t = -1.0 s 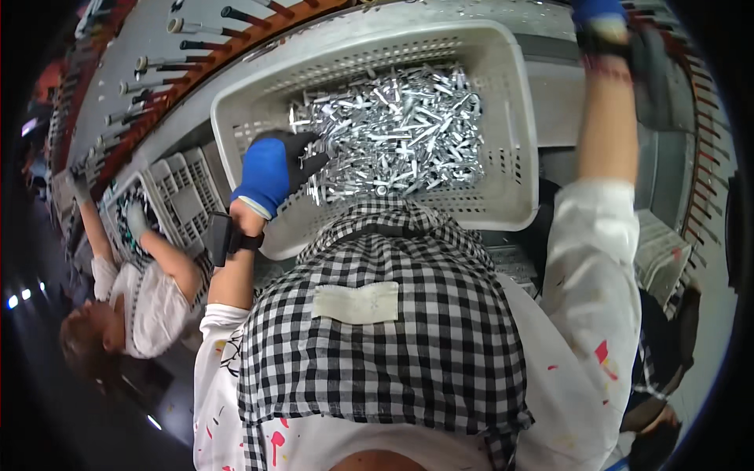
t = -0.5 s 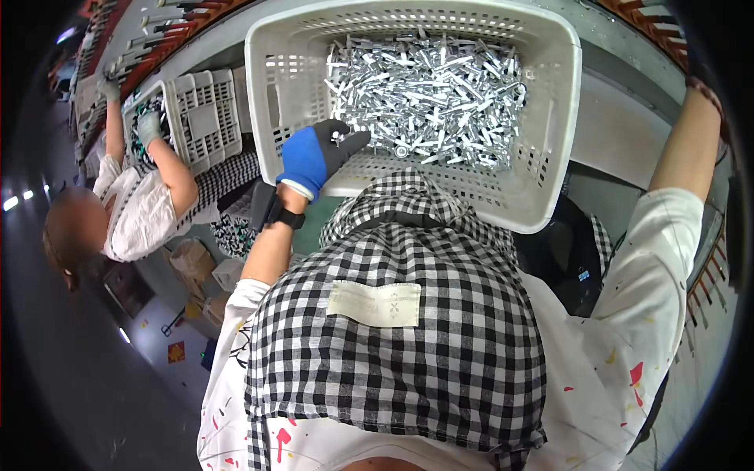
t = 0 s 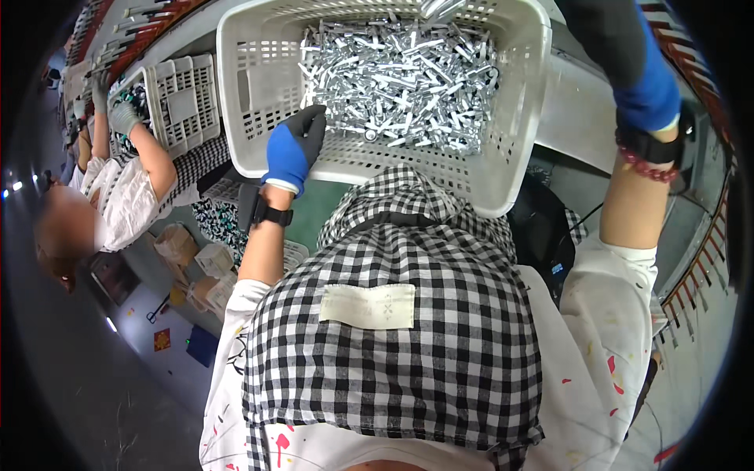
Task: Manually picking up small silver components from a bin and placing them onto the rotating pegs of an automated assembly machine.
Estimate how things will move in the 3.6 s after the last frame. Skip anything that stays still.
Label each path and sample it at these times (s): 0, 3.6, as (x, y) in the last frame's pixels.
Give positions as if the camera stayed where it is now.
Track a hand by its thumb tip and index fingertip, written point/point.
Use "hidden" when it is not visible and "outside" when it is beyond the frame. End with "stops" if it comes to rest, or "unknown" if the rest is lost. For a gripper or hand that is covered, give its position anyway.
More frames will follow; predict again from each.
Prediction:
small silver component: (441, 8) (262, 82)
left hand: (328, 118)/(327, 109) (264, 133)/(251, 99)
right hand: outside (263, 110)/(256, 81)

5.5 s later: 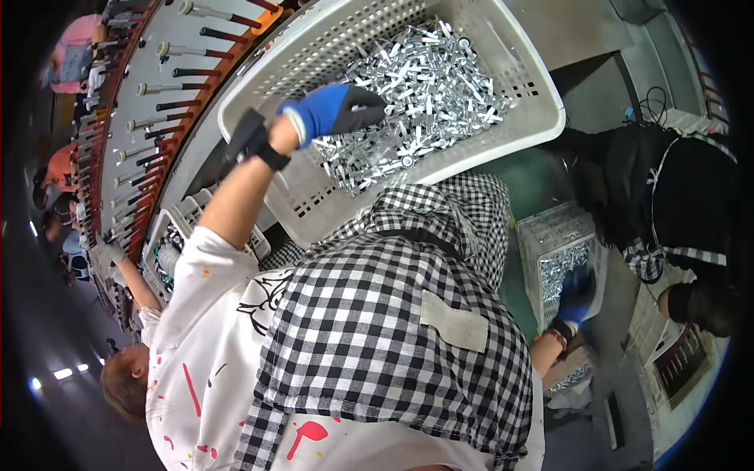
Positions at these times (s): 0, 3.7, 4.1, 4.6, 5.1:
left hand: (379, 107)/(386, 100) outside (358, 111)/(342, 92) (341, 119)/(340, 126) (453, 80)/(444, 72)
right hand: (599, 287)/(600, 275) (545, 100)/(549, 92) (541, 96)/(545, 89) (544, 101)/(548, 93) (543, 102)/(549, 95)

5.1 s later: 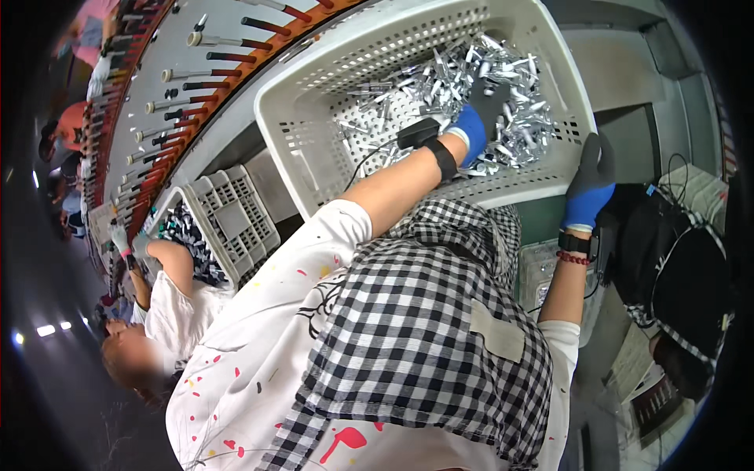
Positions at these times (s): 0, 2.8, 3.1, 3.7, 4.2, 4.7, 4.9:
bunch of small silver components: hidden hidden hidden hidden (485, 71) (521, 60) (540, 78)
right hand: (593, 138)/(597, 132) (597, 142)/(603, 136) (597, 140)/(602, 134) (530, 116)/(539, 85) (507, 99)/(507, 80) (546, 87)/(549, 69) (550, 102)/(551, 89)

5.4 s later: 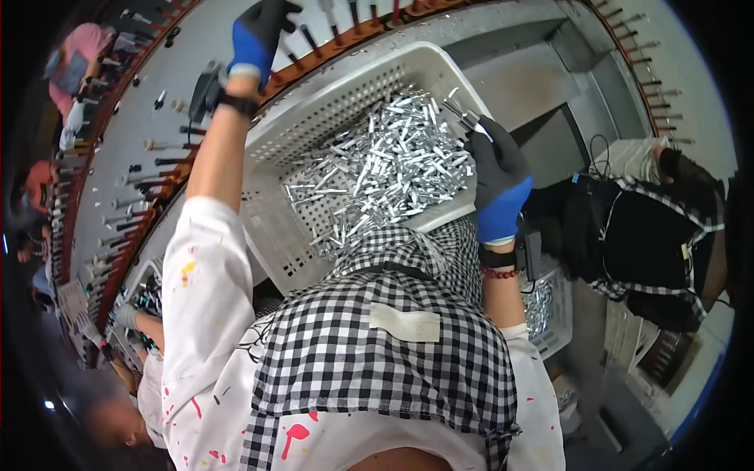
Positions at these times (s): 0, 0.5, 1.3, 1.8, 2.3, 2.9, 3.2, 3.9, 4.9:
bunch of small silver components: (463, 115) (485, 118) (550, 267) hidden hidden hidden hidden hidden hidden
left hand: (280, 0)/(292, 3) outside outside (379, 75)/(379, 81) (343, 172)/(354, 174) (324, 174)/(332, 169) (235, 97)/(247, 73) (164, 58)/(198, 54) (304, 136)/(306, 115)
right hand: (479, 137)/(482, 121) (500, 142)/(504, 127) (552, 283)/(555, 276) (555, 253)/(560, 241) (440, 154)/(447, 155) (446, 193)/(451, 189) (430, 142)/(427, 139) (414, 136)/(417, 137) (394, 136)/(400, 133)

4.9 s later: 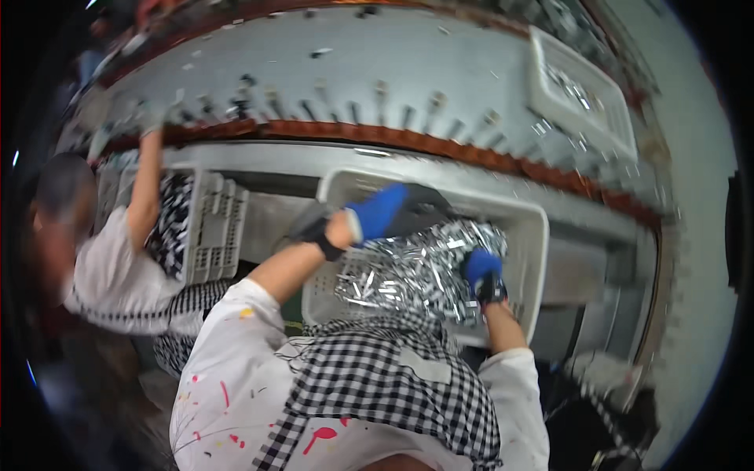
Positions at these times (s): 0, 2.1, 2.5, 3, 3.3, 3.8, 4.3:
bunch of small silver components: hidden (493, 246) (504, 250) (528, 252) (533, 252) (506, 301) hidden
left hand: (443, 220)/(451, 206) (447, 181)/(455, 155) (416, 92)/(417, 105) (414, 82)/(422, 89) (446, 159)/(456, 140) (499, 211)/(485, 218) (416, 264)/(418, 262)
right hand: (462, 252)/(466, 253) (507, 263)/(511, 249) (518, 270)/(526, 253) (535, 276)/(546, 262) (541, 280)/(546, 267) (508, 318)/(514, 310) (505, 315)/(508, 310)

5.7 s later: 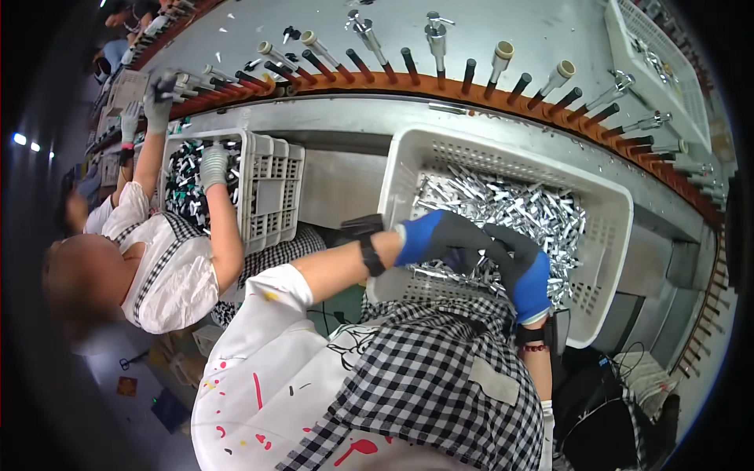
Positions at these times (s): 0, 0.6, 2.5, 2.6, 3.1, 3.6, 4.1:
left hand: (476, 251)/(485, 252) (351, 99)/(374, 74) outside outside (325, 56)/(334, 40) (363, 65)/(385, 84) (239, 24)/(275, 26)
right hand: (491, 245)/(491, 226) (560, 236)/(550, 234) (509, 193)/(509, 194) (503, 188)/(504, 191) (508, 200)/(509, 202) (499, 199)/(501, 201) (516, 220)/(518, 222)

